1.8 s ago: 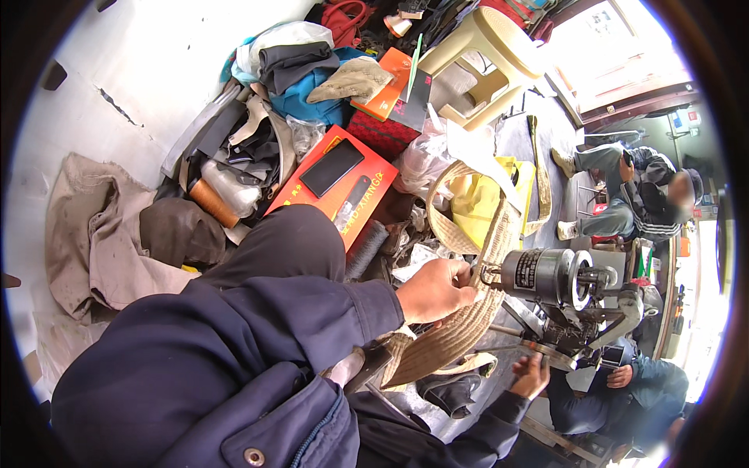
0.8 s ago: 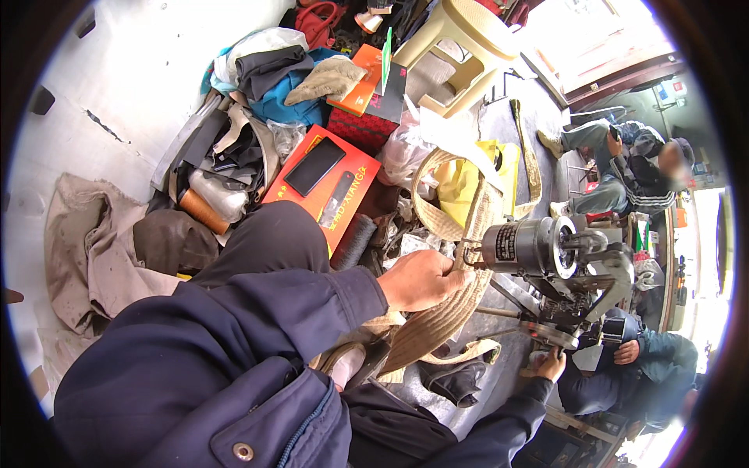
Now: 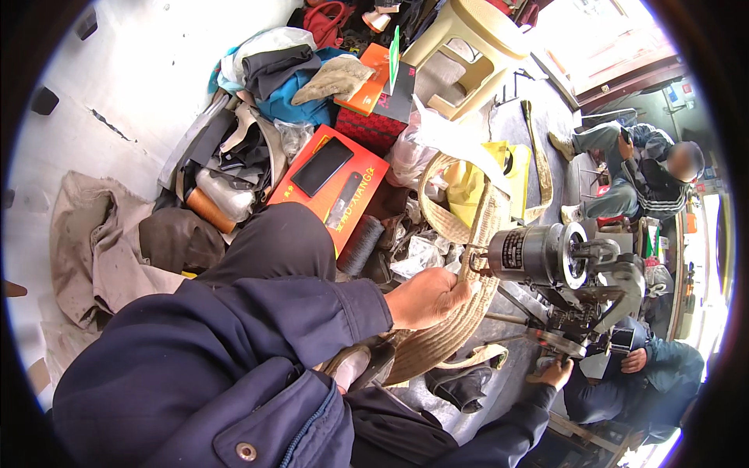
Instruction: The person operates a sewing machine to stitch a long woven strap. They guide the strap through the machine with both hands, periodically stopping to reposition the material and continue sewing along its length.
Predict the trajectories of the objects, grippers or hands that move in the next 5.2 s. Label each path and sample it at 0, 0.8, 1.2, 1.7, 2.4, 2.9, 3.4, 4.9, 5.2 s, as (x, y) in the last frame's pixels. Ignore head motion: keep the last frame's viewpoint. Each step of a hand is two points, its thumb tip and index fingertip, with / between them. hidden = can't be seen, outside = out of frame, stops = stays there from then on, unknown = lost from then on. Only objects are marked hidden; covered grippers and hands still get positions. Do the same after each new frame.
left hand: (480, 285)/(443, 305) (477, 288)/(442, 311) (475, 288)/(444, 313) (488, 282)/(471, 308) (486, 279)/(482, 304) (484, 281)/(483, 301) (481, 283)/(478, 301) (477, 289)/(459, 310) (478, 292)/(456, 314)
right hand: (561, 353)/(559, 356) (545, 351)/(547, 350) (560, 350)/(557, 350) (536, 347)/(536, 347) (559, 352)/(559, 353) (566, 350)/(564, 350) (520, 337)/(516, 341) (534, 341)/(530, 342) (560, 352)/(561, 353)

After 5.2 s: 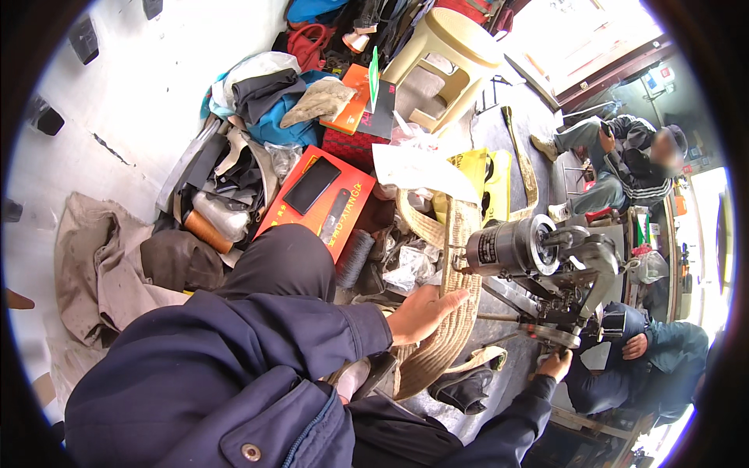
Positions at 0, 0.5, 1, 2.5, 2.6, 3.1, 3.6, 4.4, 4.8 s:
long beige woven strap: (462, 309) (459, 309) (458, 311) (456, 292) (457, 293) (458, 293) (456, 292) (446, 306) (446, 308)
left hand: (465, 291)/(447, 315) (461, 292)/(440, 318) (460, 294)/(441, 319) (459, 302)/(439, 325) (459, 303)/(438, 326) (458, 305)/(437, 325) (455, 308)/(433, 324) (458, 288)/(446, 298) (457, 288)/(446, 299)
right hand: (557, 346)/(558, 347) (551, 342)/(550, 341) (516, 336)/(513, 339) (556, 343)/(555, 342) (567, 346)/(567, 343) (533, 337)/(531, 338) (529, 340)/(529, 341) (514, 337)/(514, 341) (560, 345)/(561, 345)

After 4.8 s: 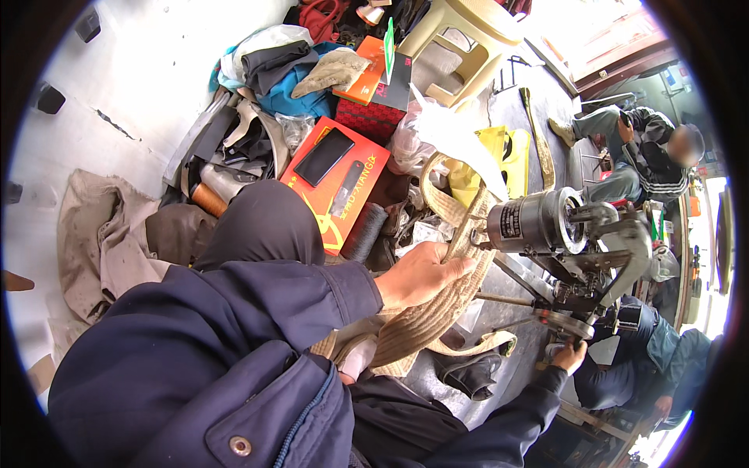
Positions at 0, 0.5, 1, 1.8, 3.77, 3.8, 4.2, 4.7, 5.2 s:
left hand: (474, 265)/(461, 277) (473, 265)/(458, 283) (474, 268)/(457, 286) (464, 243)/(470, 240) (461, 255)/(467, 251) (461, 255)/(467, 250) (461, 254)/(466, 247) (461, 257)/(465, 245) (460, 261)/(462, 250)
right hand: (571, 335)/(572, 335) (575, 334)/(574, 333) (542, 325)/(540, 327) (525, 317)/(523, 322) (575, 336)/(576, 336) (569, 335)/(571, 336) (547, 324)/(544, 329) (542, 327)/(541, 329) (576, 336)/(576, 336)

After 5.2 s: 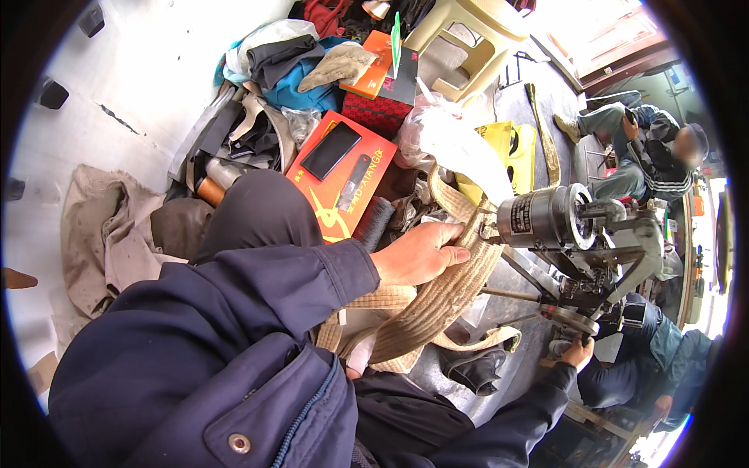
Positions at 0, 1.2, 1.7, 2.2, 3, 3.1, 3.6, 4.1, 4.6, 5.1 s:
long beige woven strap: (462, 278) (465, 276) (465, 278) (464, 278) (468, 266) (468, 266) (469, 269) (470, 267) (461, 275) (437, 267)
left hand: (468, 255)/(470, 244) (465, 257)/(469, 246) (467, 260)/(474, 249) (468, 259)/(472, 250) (481, 215)/(490, 215) (484, 217)/(487, 213) (486, 206)/(499, 198) (484, 223)/(499, 219) (480, 202)/(495, 199) (453, 188)/(463, 177)
right hand: (580, 332)/(581, 332) (535, 316)/(532, 321) (582, 331)/(581, 333) (585, 331)/(583, 337) (586, 330)/(584, 330) (586, 329)/(583, 331) (587, 331)/(584, 331) (575, 336)/(570, 336) (467, 327)/(465, 330) (431, 299)/(441, 299)

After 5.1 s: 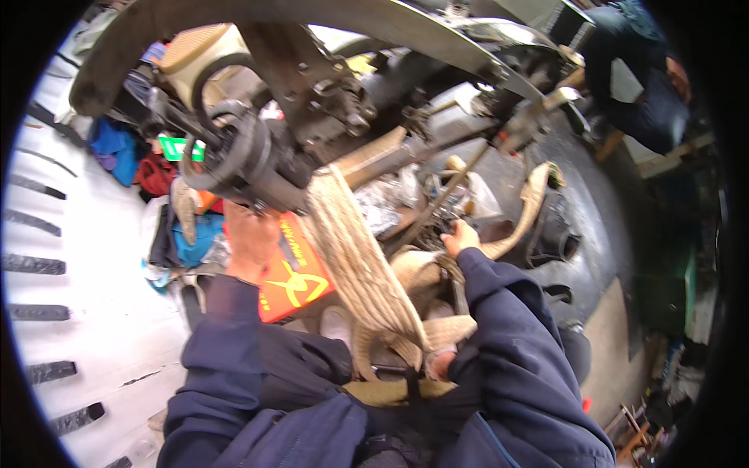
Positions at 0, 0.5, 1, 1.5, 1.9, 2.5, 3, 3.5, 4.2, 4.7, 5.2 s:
black-handled scissors: hidden (446, 221) (444, 222) (472, 248) (391, 247) (377, 241) (372, 237) (382, 234) (407, 208) (412, 221) (483, 254)
left hand: (283, 197)/(280, 179) (282, 205)/(277, 184) (286, 195)/(286, 184) (296, 188)/(298, 175) (296, 190)/(296, 177) (296, 192)/(295, 180) (289, 186)/(292, 179) (305, 194)/(303, 175) (307, 175)/(308, 169) (250, 156)/(259, 149) (314, 308)/(313, 298)
right hand: (445, 235)/(454, 224) (451, 233)/(452, 224) (444, 230)/(452, 223) (470, 243)/(452, 255) (413, 215)/(395, 297) (401, 205)/(379, 290) (393, 207)/(379, 285) (412, 199)/(386, 281) (441, 166)/(416, 256) (453, 198)/(429, 264) (473, 267)/(486, 267)

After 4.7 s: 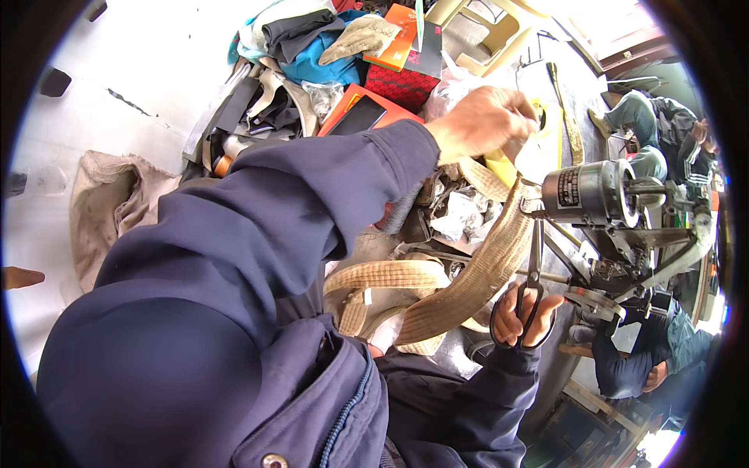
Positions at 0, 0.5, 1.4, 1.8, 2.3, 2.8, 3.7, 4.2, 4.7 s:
black-handled scissors: (532, 278) (474, 319) hidden hidden hidden hidden hidden hidden hidden
left hand: (531, 131)/(532, 133) (403, 243)/(408, 235) (503, 198)/(498, 211) (502, 218)/(496, 212) (523, 158)/(520, 178) (526, 175)/(531, 190) (507, 225)/(511, 188) (510, 224)/(514, 192) (512, 227)/(522, 198)
right hand: (564, 296)/(510, 308) (462, 320)/(465, 328) (503, 285)/(512, 283) (537, 310)/(540, 303) (556, 304)/(564, 303) (554, 292)/(549, 295) (609, 322)/(603, 324) (574, 308)/(565, 315) (609, 320)/(602, 325)

